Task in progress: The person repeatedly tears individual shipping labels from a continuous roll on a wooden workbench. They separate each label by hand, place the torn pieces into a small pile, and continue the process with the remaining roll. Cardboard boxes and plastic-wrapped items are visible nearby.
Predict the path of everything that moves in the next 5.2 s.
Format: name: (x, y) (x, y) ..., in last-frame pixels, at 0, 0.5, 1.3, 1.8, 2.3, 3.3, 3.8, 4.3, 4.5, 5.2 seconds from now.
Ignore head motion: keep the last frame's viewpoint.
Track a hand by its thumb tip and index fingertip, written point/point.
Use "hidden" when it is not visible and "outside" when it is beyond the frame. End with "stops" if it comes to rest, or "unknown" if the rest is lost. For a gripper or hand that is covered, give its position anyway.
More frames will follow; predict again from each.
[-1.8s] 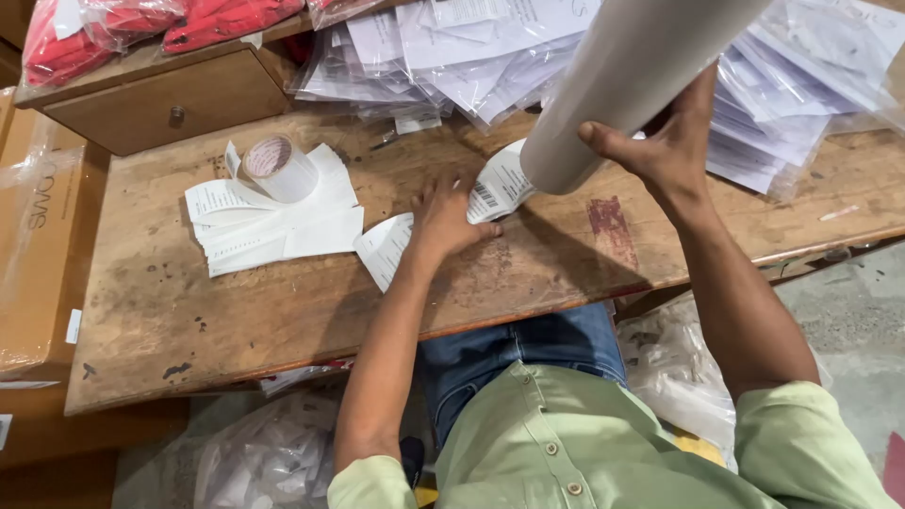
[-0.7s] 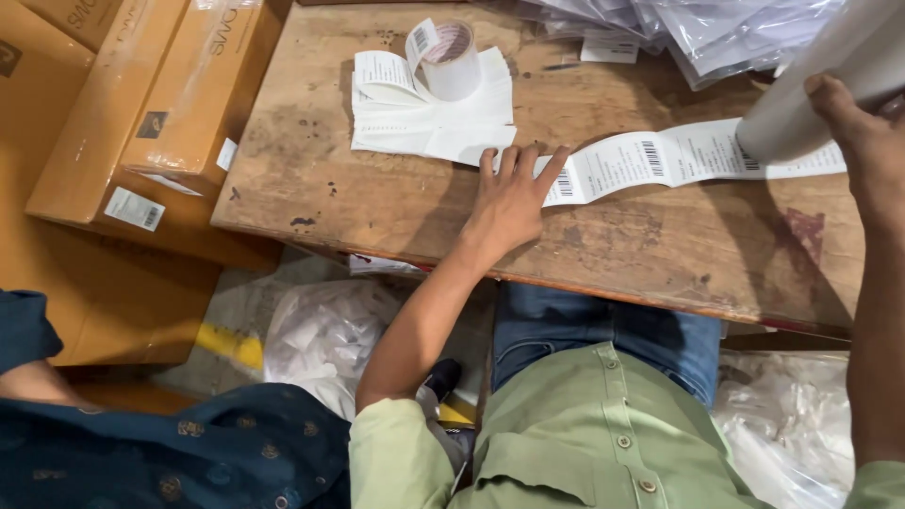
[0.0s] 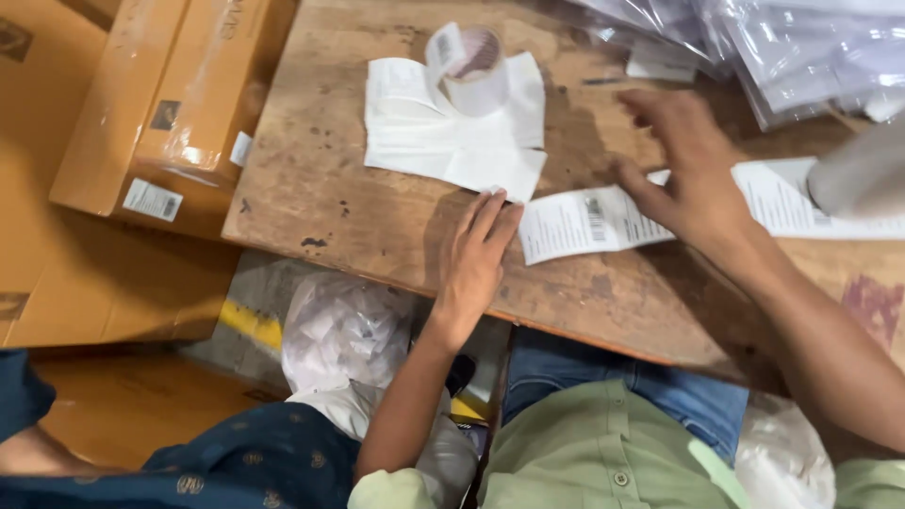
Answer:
small clear tape roll: (471, 71) (486, 63) (497, 45) (491, 65) (517, 65) (511, 88) (381, 69) (407, 89) (402, 98) (402, 98)
long barcode label strip: (403, 92) (408, 91) (349, 115) (238, 171) (628, 199) (651, 248) (667, 251) (683, 254) (706, 241) (721, 256)
left hand: (494, 243)/(519, 207) (455, 100)/(434, 90) (318, 135)/(328, 134) (202, 212)/(202, 184) (732, 326)/(741, 311) (532, 110)/(541, 71) (382, 70)/(392, 50) (482, 107)/(481, 67) (625, 147)/(642, 114) (615, 170)/(623, 164)
right hand: (613, 167)/(626, 103) (498, 102)/(502, 67) (508, 75)/(515, 43) (491, 96)/(501, 29) (665, 247)/(639, 214) (790, 322)/(768, 289) unknown

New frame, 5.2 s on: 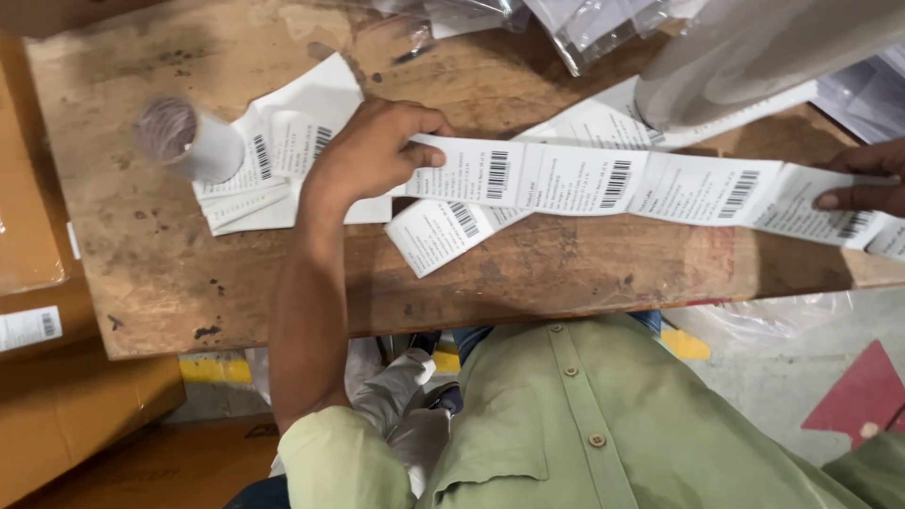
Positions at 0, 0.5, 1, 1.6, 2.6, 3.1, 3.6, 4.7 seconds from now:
long barcode label strip: (594, 181) (623, 184) (621, 183) (614, 192) (604, 195) (597, 195) (593, 195) (589, 193)
left hand: (442, 160)/(450, 146) (435, 163)/(446, 141) (436, 160)/(445, 140) (426, 171)/(432, 145) (410, 177)/(407, 153) (391, 171)/(383, 154) (391, 175)/(383, 157) (405, 179)/(408, 156)
right hand: (823, 205)/(814, 192) (807, 199)/(802, 176) (802, 199)/(799, 179) (806, 204)/(801, 182) (804, 209)/(811, 203) (800, 208)/(802, 208) (788, 205)/(793, 203) (801, 190)/(796, 196)

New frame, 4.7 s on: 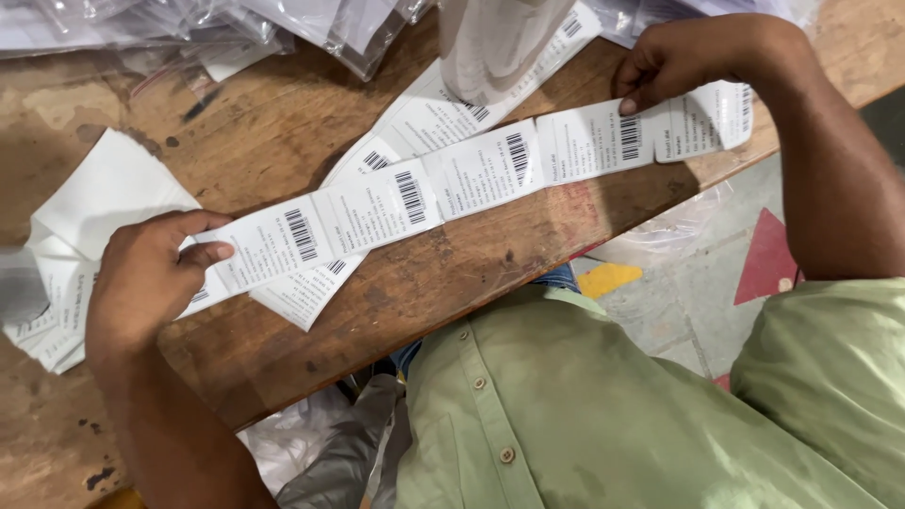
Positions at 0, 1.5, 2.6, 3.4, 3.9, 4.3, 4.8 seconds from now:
long barcode label strip: (431, 189) (337, 231) (361, 247) (378, 234) (253, 194) (246, 217) (384, 254)
left hand: (230, 248)/(227, 221) (217, 266)/(218, 241) (305, 236)/(300, 249) (339, 208)/(334, 206) unknown
right hand: (626, 114)/(627, 118) (346, 226)/(301, 162) (316, 230)/(319, 224) (362, 188)/(360, 185) (318, 145)/(323, 137) (259, 147)/(262, 138) (368, 217)/(362, 206)

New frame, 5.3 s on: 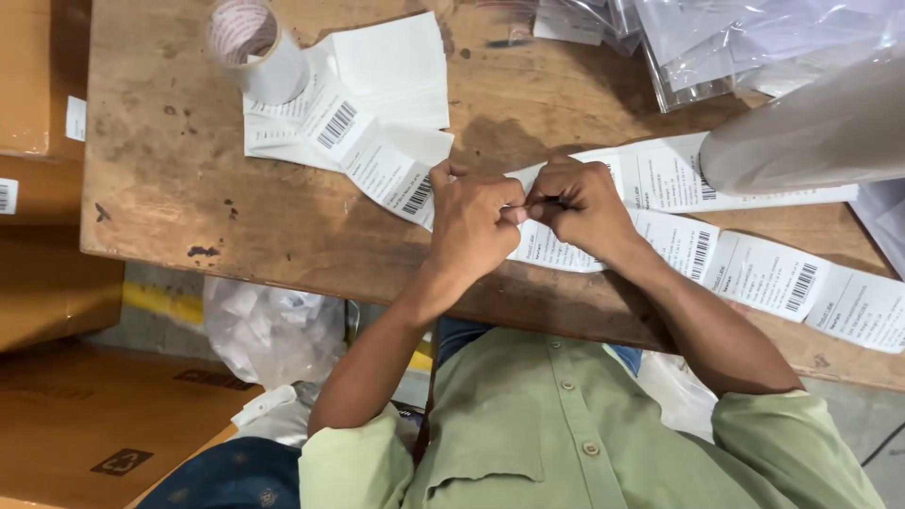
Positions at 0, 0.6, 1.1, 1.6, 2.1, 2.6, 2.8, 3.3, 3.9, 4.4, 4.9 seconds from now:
large roll of plastic film: (809, 130) (809, 130) (809, 130) (809, 130) (809, 130) (809, 130) outside outside outside outside (872, 86)
long barcode label strip: (552, 247) (540, 236) (539, 231) (322, 150) (364, 177) (407, 174) stops
barcode label strip section: hidden hidden hidden (712, 217) (646, 192) (616, 190) (634, 192) (633, 177) (652, 165) (634, 167) (645, 166)
left hand: (521, 207)/(515, 214) (512, 192)/(506, 201) (502, 216)/(504, 199) (399, 197)/(393, 184) (509, 264)/(512, 215) (530, 249)/(512, 228) (550, 241)/(528, 217) (553, 224)/(531, 198) (554, 225)/(533, 192) (553, 224)/(538, 184) (544, 221)/(516, 187)
right hand: (533, 211)/(533, 207) (523, 197)/(527, 197) (533, 217)/(533, 205) (522, 181)/(524, 175) (436, 200)/(421, 176) (755, 168)/outside (769, 151)/outside (797, 329)/(881, 280) (842, 230)/outside (770, 200)/outside (704, 166)/(894, 117)

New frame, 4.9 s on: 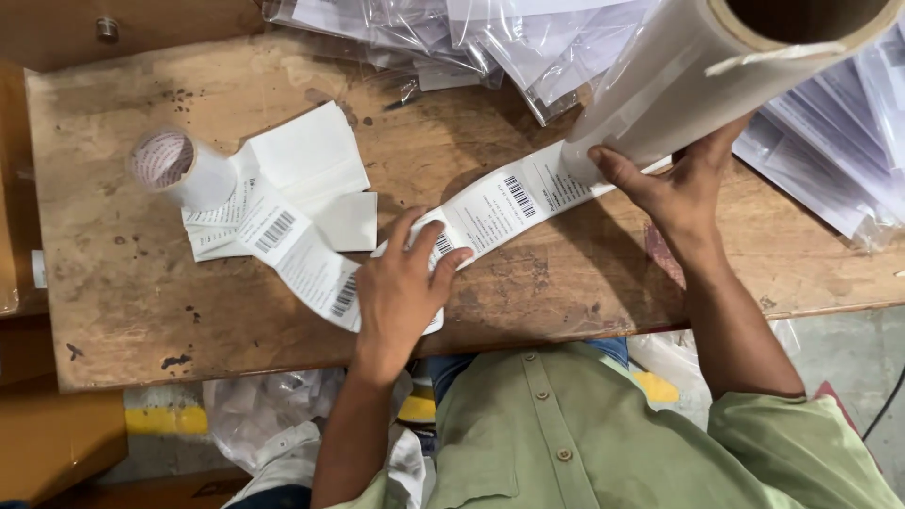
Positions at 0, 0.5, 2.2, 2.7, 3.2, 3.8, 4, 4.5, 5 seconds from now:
large roll of plastic film: (714, 71) (693, 87) stops
long barcode label strip: (301, 259) (351, 247) hidden (573, 198) (631, 203) (600, 222) (617, 214) (581, 225) (590, 262)
barcode label strip section: (530, 191) (563, 175) stops
left hand: (469, 257)/(438, 231) (503, 273)/(497, 239) (439, 186)/(465, 93) (429, 147)/(430, 137) (428, 158)/(423, 155) (449, 181)/(444, 173) (444, 190)/(441, 181) (437, 193)/(431, 189) (369, 183)/(374, 173)
right hand: (608, 170)/(751, 90) (487, 347)/(488, 269) unknown

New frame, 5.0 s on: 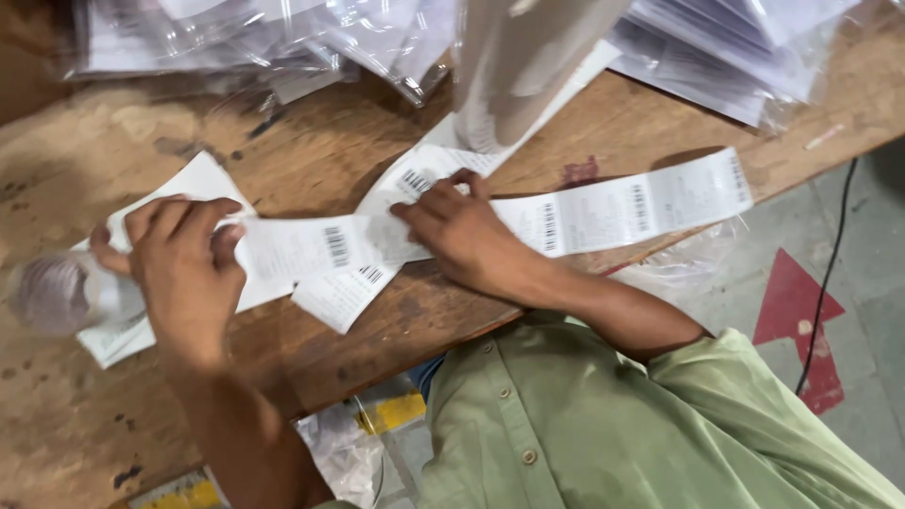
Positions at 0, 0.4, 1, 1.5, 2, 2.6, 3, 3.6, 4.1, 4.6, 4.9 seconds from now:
long barcode label strip: (509, 226) (497, 215) (505, 218) (495, 219) (460, 229) (429, 242) (420, 250) (385, 267) (370, 280) (439, 251) (435, 235)
left hand: (234, 235)/(232, 224) (365, 255)/(369, 215) (363, 259)/(357, 236) (331, 254)/(324, 240) (316, 255)/(318, 241) (318, 256)/(319, 239) (317, 262)/(317, 244) (290, 276)/(280, 255) (289, 264)/(294, 249) (316, 273)/(309, 269) (307, 277)/(309, 278)
right hand: (415, 241)/(399, 205) (407, 271)/(373, 228) (432, 299)/(411, 267) (618, 207)/(650, 178) (529, 258)/(544, 213) (479, 286)/(470, 253) (441, 314)/(426, 267) (409, 319)/(402, 269) (332, 267)/(330, 253) (328, 279)/(324, 270) (332, 280)/(324, 270)

